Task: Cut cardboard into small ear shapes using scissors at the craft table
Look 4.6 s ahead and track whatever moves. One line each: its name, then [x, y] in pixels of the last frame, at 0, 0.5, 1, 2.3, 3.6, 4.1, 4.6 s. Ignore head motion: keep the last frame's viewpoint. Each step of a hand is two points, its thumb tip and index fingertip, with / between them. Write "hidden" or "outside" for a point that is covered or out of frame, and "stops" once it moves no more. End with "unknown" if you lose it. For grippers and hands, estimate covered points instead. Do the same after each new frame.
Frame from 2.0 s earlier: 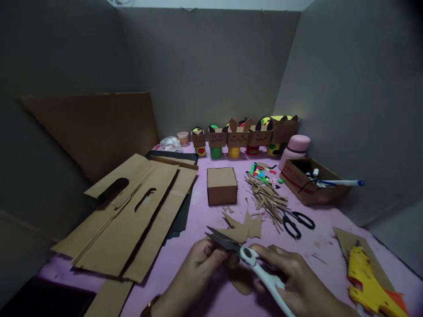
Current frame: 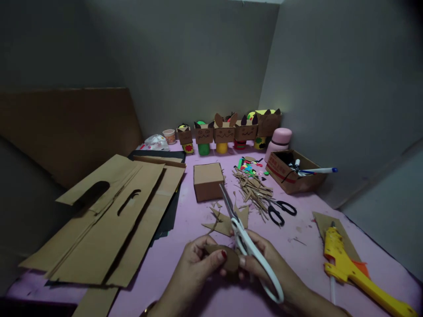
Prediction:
white-handled scissors: [239, 231] [245, 227] [233, 247] [232, 249] [236, 249] stops
small cardboard ear shape: [225, 259] [225, 261] [191, 237] [198, 239] stops
left hand: [230, 252]/[222, 265] [234, 256]/[229, 267] [206, 234]/[202, 240] [212, 236]/[212, 237] [216, 238]/[215, 245] stops
right hand: [234, 261]/[230, 240] [235, 262]/[232, 233] [241, 275]/[226, 243] [238, 278]/[226, 243] [250, 270]/[231, 242] [250, 271]/[231, 242] unknown

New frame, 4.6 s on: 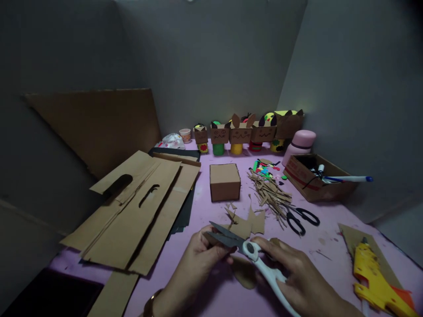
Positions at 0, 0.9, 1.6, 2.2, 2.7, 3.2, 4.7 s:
white-handled scissors: [253, 253] [253, 254] [253, 252] [253, 252] [253, 254] [252, 253] [260, 238]
small cardboard ear shape: [218, 240] [221, 242] [222, 241] [223, 241] [224, 243] [224, 242] [230, 243]
left hand: [236, 240]/[233, 247] [235, 251]/[235, 251] [234, 243]/[233, 253] [229, 242]/[235, 246] [228, 246]/[233, 250] [234, 244]/[238, 251] [231, 234]/[232, 250]

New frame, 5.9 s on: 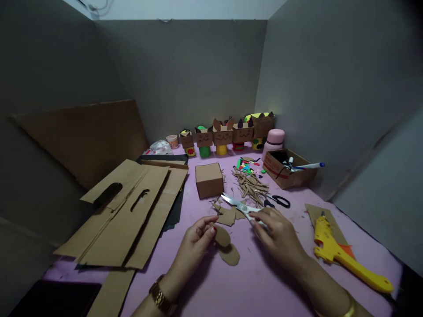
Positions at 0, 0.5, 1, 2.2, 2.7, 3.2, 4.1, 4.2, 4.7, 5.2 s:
small cardboard ear shape: [221, 236] [217, 202] [213, 169] [225, 218] [226, 222] [228, 228] [218, 221] stops
small cardboard ear shape: [229, 254] [229, 254] [227, 252] [233, 232] [235, 225] [233, 230] [236, 220] stops
left hand: [218, 226]/[219, 218] [218, 201]/[220, 203] [215, 172]/[215, 165] [226, 221]/[224, 223] [230, 228]/[222, 236] [230, 231]/[221, 234] [218, 221]/[216, 221] [217, 221]/[215, 222] [219, 223]/[217, 224] [220, 222]/[215, 226]
right hand: [255, 220]/[247, 217] [231, 232]/[230, 242] [229, 240]/[226, 247] [236, 231]/[237, 231] [239, 221]/[241, 223] [236, 227]/[235, 227] [242, 218]/[240, 221] stops

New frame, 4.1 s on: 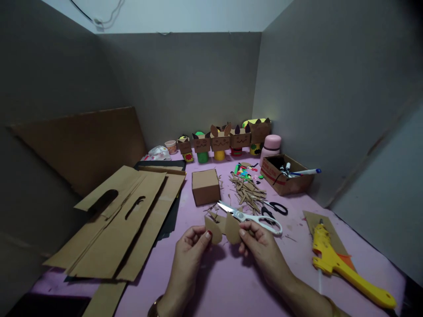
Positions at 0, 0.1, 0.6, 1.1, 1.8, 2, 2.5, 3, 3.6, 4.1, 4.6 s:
small cardboard ear shape: [213, 231] [212, 231] [214, 231] [214, 231] [216, 235] [219, 234] [221, 238] [217, 237] [221, 236] [225, 244] [225, 242]
small cardboard ear shape: [232, 230] [232, 230] [231, 229] [231, 230] [236, 227] [233, 224] [227, 230] [222, 232] [223, 237] [226, 244] [226, 242]
left hand: [213, 231]/[211, 231] [212, 230]/[210, 232] [214, 232]/[212, 233] [215, 231]/[210, 235] [218, 235]/[211, 239] [219, 235]/[215, 237] [222, 238]/[218, 229] [224, 238]/[219, 230] [220, 238]/[219, 231] [223, 244]/[229, 242] [227, 247]/[229, 245]
right hand: [238, 227]/[237, 230] [238, 228]/[237, 231] [238, 227]/[236, 230] [238, 227]/[236, 231] [242, 224]/[241, 228] [240, 230]/[238, 227] [242, 240]/[232, 234] [228, 252]/[221, 240] [232, 237]/[225, 236] [235, 248]/[227, 247] [233, 247]/[226, 246]

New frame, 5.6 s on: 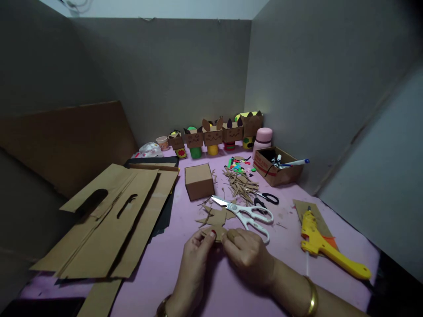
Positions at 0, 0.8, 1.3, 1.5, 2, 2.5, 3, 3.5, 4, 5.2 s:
small cardboard ear shape: [218, 235] [217, 238] [219, 233] [221, 229] [218, 241] [216, 246] [216, 245] [221, 236] [219, 245] [219, 245]
small cardboard ear shape: [219, 234] [219, 238] [220, 233] [222, 229] [219, 241] [217, 246] [217, 245] [222, 236] [220, 245] [220, 245]
left hand: [217, 231]/[221, 235] [218, 244]/[222, 244] [216, 237]/[222, 231] [210, 228]/[215, 221] [216, 246]/[219, 249] [213, 252]/[216, 257] [212, 252]/[214, 258] [222, 246]/[227, 243] [216, 253]/[218, 261] [220, 251]/[227, 253]
right hand: [228, 242]/[219, 244] [226, 242]/[223, 250] [225, 239]/[222, 245] [225, 232]/[224, 241] [226, 247]/[221, 251] [223, 250]/[222, 258] [222, 248]/[223, 258] [224, 234]/[224, 248] [226, 246]/[226, 255] [227, 245]/[227, 258]

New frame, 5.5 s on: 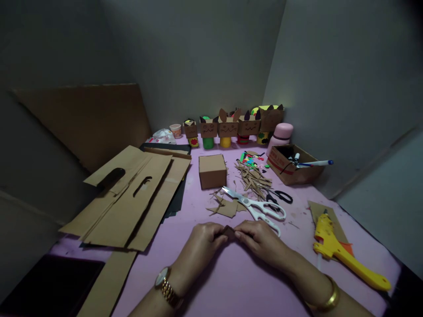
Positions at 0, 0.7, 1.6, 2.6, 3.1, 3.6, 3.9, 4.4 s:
small cardboard ear shape: [229, 232] [235, 224] [230, 231] [238, 224] [238, 225] [234, 225] [229, 220] [229, 220]
small cardboard ear shape: [229, 232] [236, 224] [231, 231] [239, 224] [238, 225] [236, 225] [230, 220] [231, 220]
left hand: [228, 238]/[235, 239] [226, 218]/[234, 229] [233, 251]/[235, 225] [238, 242]/[235, 215] [239, 243]/[236, 216] [238, 236]/[234, 238] [234, 225]/[231, 228] [234, 228]/[232, 230]
right hand: [236, 234]/[233, 243] [236, 227]/[236, 234] [234, 236]/[232, 242] [239, 227]/[239, 234] [239, 229]/[238, 234] [236, 231]/[236, 238] [236, 227]/[232, 223] [233, 236]/[229, 233]

